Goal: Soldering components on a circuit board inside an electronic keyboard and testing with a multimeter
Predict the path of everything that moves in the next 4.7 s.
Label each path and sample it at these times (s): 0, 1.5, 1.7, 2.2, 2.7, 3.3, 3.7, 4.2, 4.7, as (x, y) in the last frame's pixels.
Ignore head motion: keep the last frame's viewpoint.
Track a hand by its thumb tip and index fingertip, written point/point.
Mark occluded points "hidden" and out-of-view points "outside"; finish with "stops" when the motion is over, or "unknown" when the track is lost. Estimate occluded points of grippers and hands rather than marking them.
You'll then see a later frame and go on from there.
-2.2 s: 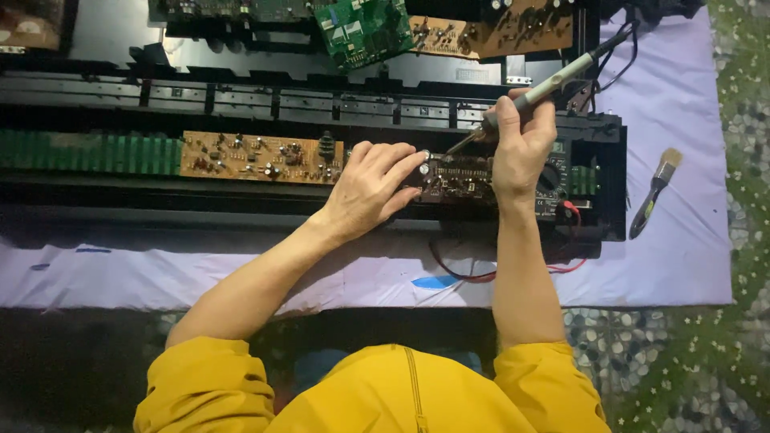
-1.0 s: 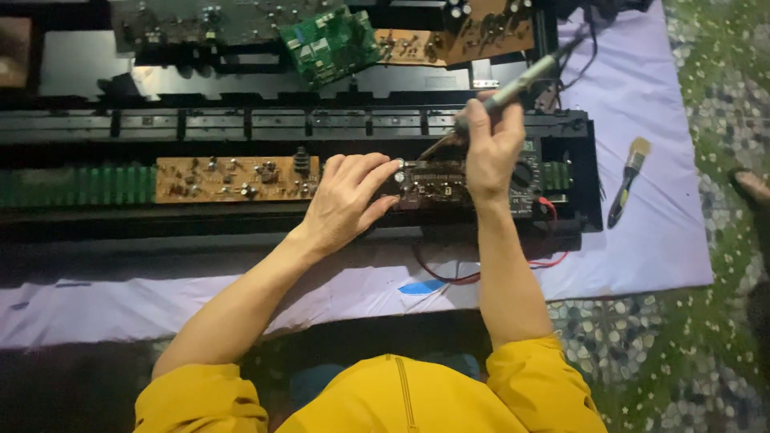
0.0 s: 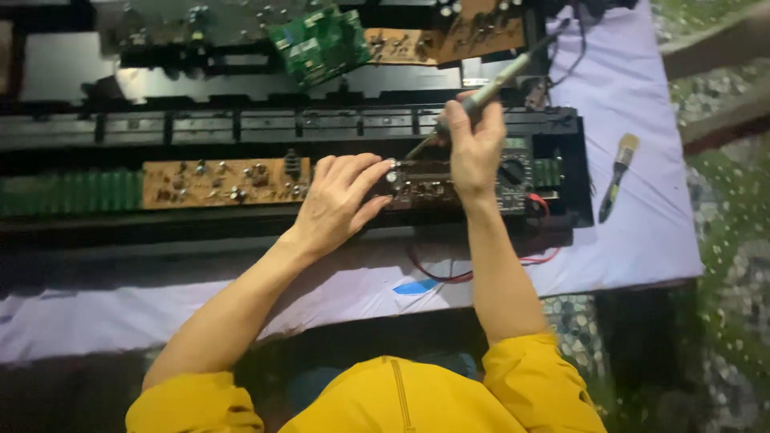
right hand: (452, 101)/(459, 99) (443, 100)/(452, 96) (447, 99)/(454, 96) (435, 103)/(442, 101) (447, 98)/(454, 95) (466, 99)/(473, 94) (457, 101)/(464, 97) (458, 99)/(466, 96) (438, 106)/(447, 101)

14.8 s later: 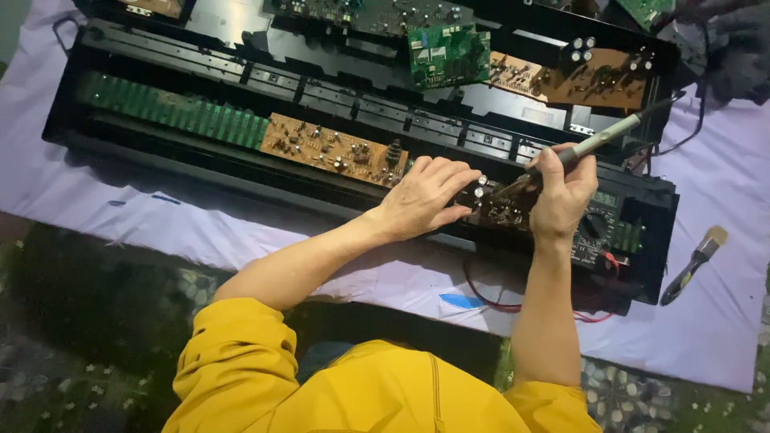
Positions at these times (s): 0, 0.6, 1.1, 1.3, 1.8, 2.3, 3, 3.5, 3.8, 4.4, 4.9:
soldering iron with pale green-grey handle: (570, 154) (567, 154) (560, 153) (564, 154) (564, 154) (565, 156) (579, 156) (577, 155) (582, 158) (590, 159) (590, 159)
right hand: (548, 146)/(554, 148) (543, 147)/(550, 149) (534, 150)/(542, 150) (538, 147)/(547, 146) (541, 146)/(548, 148) (543, 148)/(550, 149) (561, 145)/(566, 146) (558, 144)/(561, 145) (568, 146)/(570, 146) (574, 148)/(578, 149) (575, 147)/(578, 148)

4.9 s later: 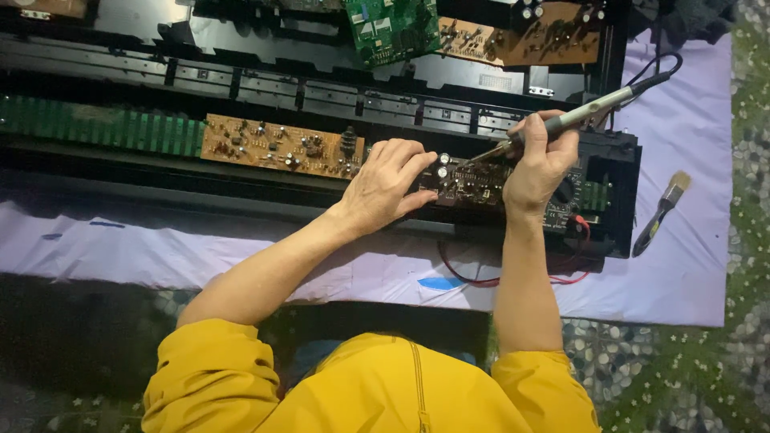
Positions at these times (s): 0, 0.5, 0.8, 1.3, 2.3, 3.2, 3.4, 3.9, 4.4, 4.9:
right hand: (538, 113)/(541, 113) (534, 116)/(537, 118) (534, 112)/(536, 115) (534, 114)/(536, 118) (548, 114)/(551, 118) (552, 114)/(557, 116) (547, 114)/(553, 118) (546, 112)/(550, 116) (546, 113)/(550, 114) (535, 112)/(539, 115)

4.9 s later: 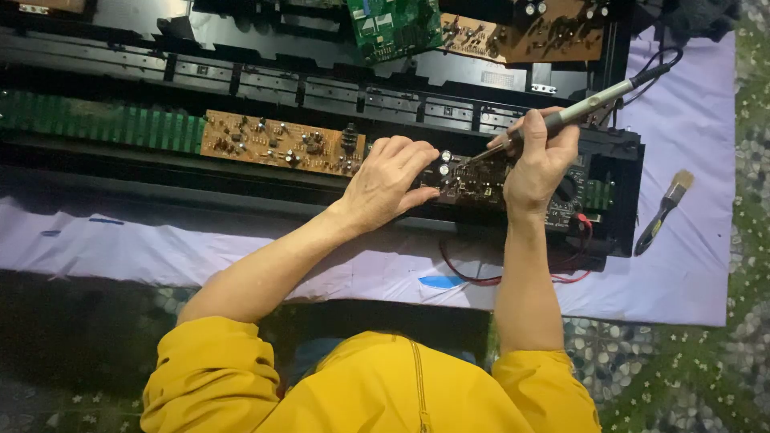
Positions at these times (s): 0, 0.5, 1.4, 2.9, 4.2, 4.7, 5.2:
soldering iron with pale green-grey handle: (555, 120) (554, 122) (561, 124) (548, 122) (533, 120) (543, 121) (540, 122)
right hand: (538, 110)/(542, 113) (543, 110)/(547, 111) (549, 112)/(552, 115) (534, 111)/(537, 114) (510, 113)/(514, 121) (521, 110)/(526, 120) (516, 112)/(521, 120)

